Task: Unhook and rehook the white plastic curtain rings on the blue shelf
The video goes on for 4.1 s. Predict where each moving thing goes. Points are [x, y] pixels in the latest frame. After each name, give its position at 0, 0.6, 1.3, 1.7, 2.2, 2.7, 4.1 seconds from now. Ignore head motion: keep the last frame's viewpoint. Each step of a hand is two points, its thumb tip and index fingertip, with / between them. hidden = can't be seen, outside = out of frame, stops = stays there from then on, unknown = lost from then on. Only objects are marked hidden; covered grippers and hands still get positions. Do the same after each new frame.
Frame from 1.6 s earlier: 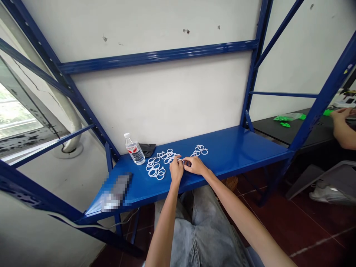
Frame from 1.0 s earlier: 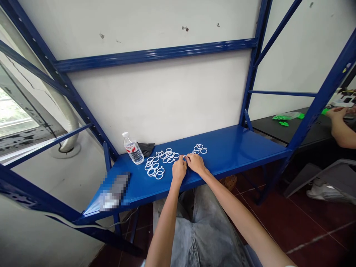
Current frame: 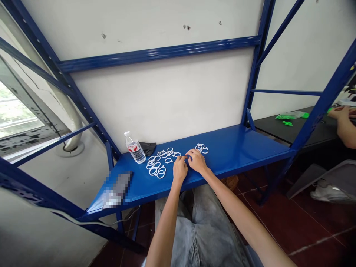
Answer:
black smartphone: [117, 191] [117, 191] [117, 191] [117, 188] [124, 184] stops
left hand: [183, 163]/[187, 158] [183, 160]/[186, 154] [140, 170]/[132, 163] [129, 181]/[113, 176] [132, 179]/[119, 173] [155, 169]/[153, 163] [183, 159]/[184, 157]

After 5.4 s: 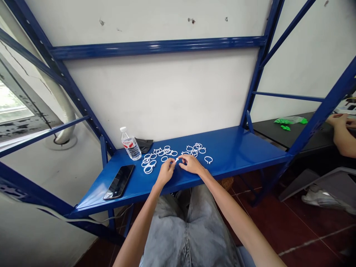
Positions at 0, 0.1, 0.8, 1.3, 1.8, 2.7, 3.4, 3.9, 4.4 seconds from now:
white plastic curtain ring: [177, 159] [180, 161] [194, 150] hidden hidden hidden hidden hidden hidden
white plastic curtain ring: hidden hidden [165, 157] [178, 160] [180, 161] [164, 162] [198, 148] hidden hidden
white plastic curtain ring: hidden hidden hidden hidden [174, 153] [174, 153] [175, 152] [181, 155] [183, 158]
left hand: [175, 162]/[176, 164] [178, 163]/[179, 165] [167, 161]/[168, 155] [175, 161]/[176, 163] [179, 161]/[179, 164] [164, 163]/[165, 163] [178, 155]/[178, 151] [180, 154]/[179, 158] [187, 153]/[183, 155]
right hand: [182, 163]/[177, 160] [181, 161]/[179, 162] [192, 152]/[192, 147] [182, 162]/[179, 157] [184, 157]/[182, 162] [181, 163]/[177, 158] [196, 149]/[197, 145] [184, 157]/[180, 150] [186, 157]/[184, 155]

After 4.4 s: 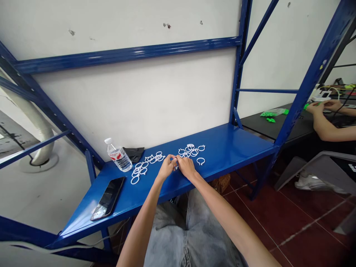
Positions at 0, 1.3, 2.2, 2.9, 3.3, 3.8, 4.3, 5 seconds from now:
black smartphone: [108, 198] [99, 202] [83, 205] [86, 202] stops
white plastic curtain ring: [175, 162] [190, 152] [190, 152] hidden hidden hidden hidden hidden
white plastic curtain ring: hidden hidden hidden [160, 168] [174, 165] [179, 160] [182, 155] hidden
left hand: [178, 157]/[175, 159] [121, 182]/[122, 178] [104, 183]/[101, 181] [159, 168]/[160, 170] [175, 164]/[176, 168] [179, 160]/[178, 166] [166, 166]/[164, 161] [174, 167]/[173, 169]
right hand: [178, 161]/[176, 160] [189, 155]/[194, 144] [188, 155]/[192, 145] [173, 165]/[170, 158] [177, 161]/[175, 166] [181, 158]/[180, 165] [182, 156]/[179, 156] [173, 166]/[173, 170]

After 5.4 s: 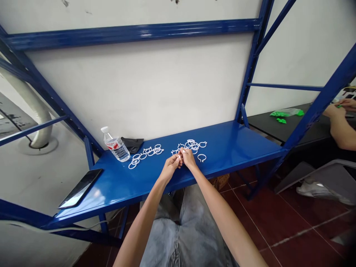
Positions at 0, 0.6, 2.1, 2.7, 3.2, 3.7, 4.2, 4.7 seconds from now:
white plastic curtain ring: [181, 154] [186, 148] hidden hidden hidden hidden hidden hidden
white plastic curtain ring: hidden hidden [169, 157] [170, 157] [171, 157] [172, 158] [176, 153] [187, 148]
left hand: [182, 158]/[180, 161] [138, 166]/[134, 162] [171, 162]/[171, 162] [170, 157]/[174, 158] [172, 159]/[172, 164] [172, 159]/[171, 170] [174, 155]/[177, 159] [155, 157]/[156, 150]
right hand: [181, 147]/[178, 155] [181, 153]/[186, 141] [175, 161]/[168, 158] [173, 156]/[168, 153] [172, 158]/[171, 163] [170, 159]/[173, 165] [176, 153]/[176, 162] [185, 152]/[185, 143]

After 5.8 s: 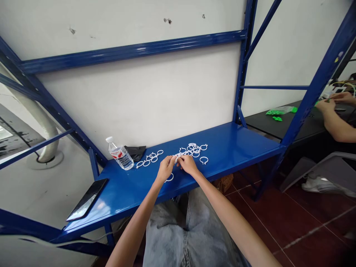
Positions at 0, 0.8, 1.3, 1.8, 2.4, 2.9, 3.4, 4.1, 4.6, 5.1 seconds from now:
white plastic curtain ring: [176, 158] [180, 160] [180, 159] [182, 158] [186, 153] hidden hidden hidden hidden hidden
white plastic curtain ring: hidden hidden hidden hidden [152, 156] [165, 155] [177, 159] [179, 159] [182, 155] [185, 154]
left hand: [175, 156]/[175, 164] [185, 164]/[180, 166] [182, 162]/[180, 167] [183, 159]/[182, 165] [158, 159]/[155, 159] [167, 156]/[167, 154] [174, 161]/[174, 156] [179, 161]/[179, 166] [181, 156]/[183, 159] [161, 155]/[161, 156]
right hand: [177, 158]/[177, 164] [180, 163]/[177, 163] [180, 157]/[180, 164] [181, 155]/[181, 161] [185, 154]/[187, 149] [179, 155]/[177, 157] [179, 159]/[174, 157] [179, 161]/[179, 166] [183, 156]/[183, 162] [183, 156]/[183, 149]

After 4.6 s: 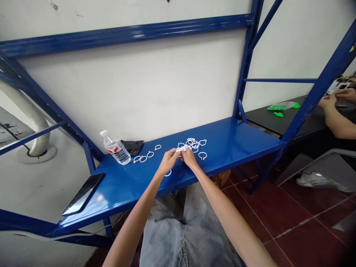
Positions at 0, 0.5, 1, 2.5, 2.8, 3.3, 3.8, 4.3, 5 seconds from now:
white plastic curtain ring: [158, 147] [158, 147] [174, 151] [182, 149] [187, 147] hidden hidden hidden hidden
white plastic curtain ring: [150, 154] [150, 154] [150, 154] [150, 154] [150, 155] [165, 160] stops
white plastic curtain ring: [144, 159] [144, 159] [144, 159] [144, 159] [151, 155] [163, 147] [153, 155] stops
white plastic curtain ring: [137, 159] [137, 159] [137, 159] [137, 159] [137, 159] [137, 159] [137, 159] [137, 159] [148, 149]
left hand: [180, 151]/[181, 154] [159, 149]/[159, 150] [172, 152]/[176, 151] [174, 153]/[172, 149] [152, 158]/[150, 157] [162, 149]/[164, 152] [150, 159]/[149, 160] [155, 153]/[151, 154] [150, 152]/[148, 152]
right hand: [181, 151]/[181, 157] [182, 150]/[182, 143] [176, 152]/[175, 157] [181, 150]/[180, 148] [184, 150]/[186, 142] [175, 152]/[172, 153] [174, 152]/[172, 155] stops

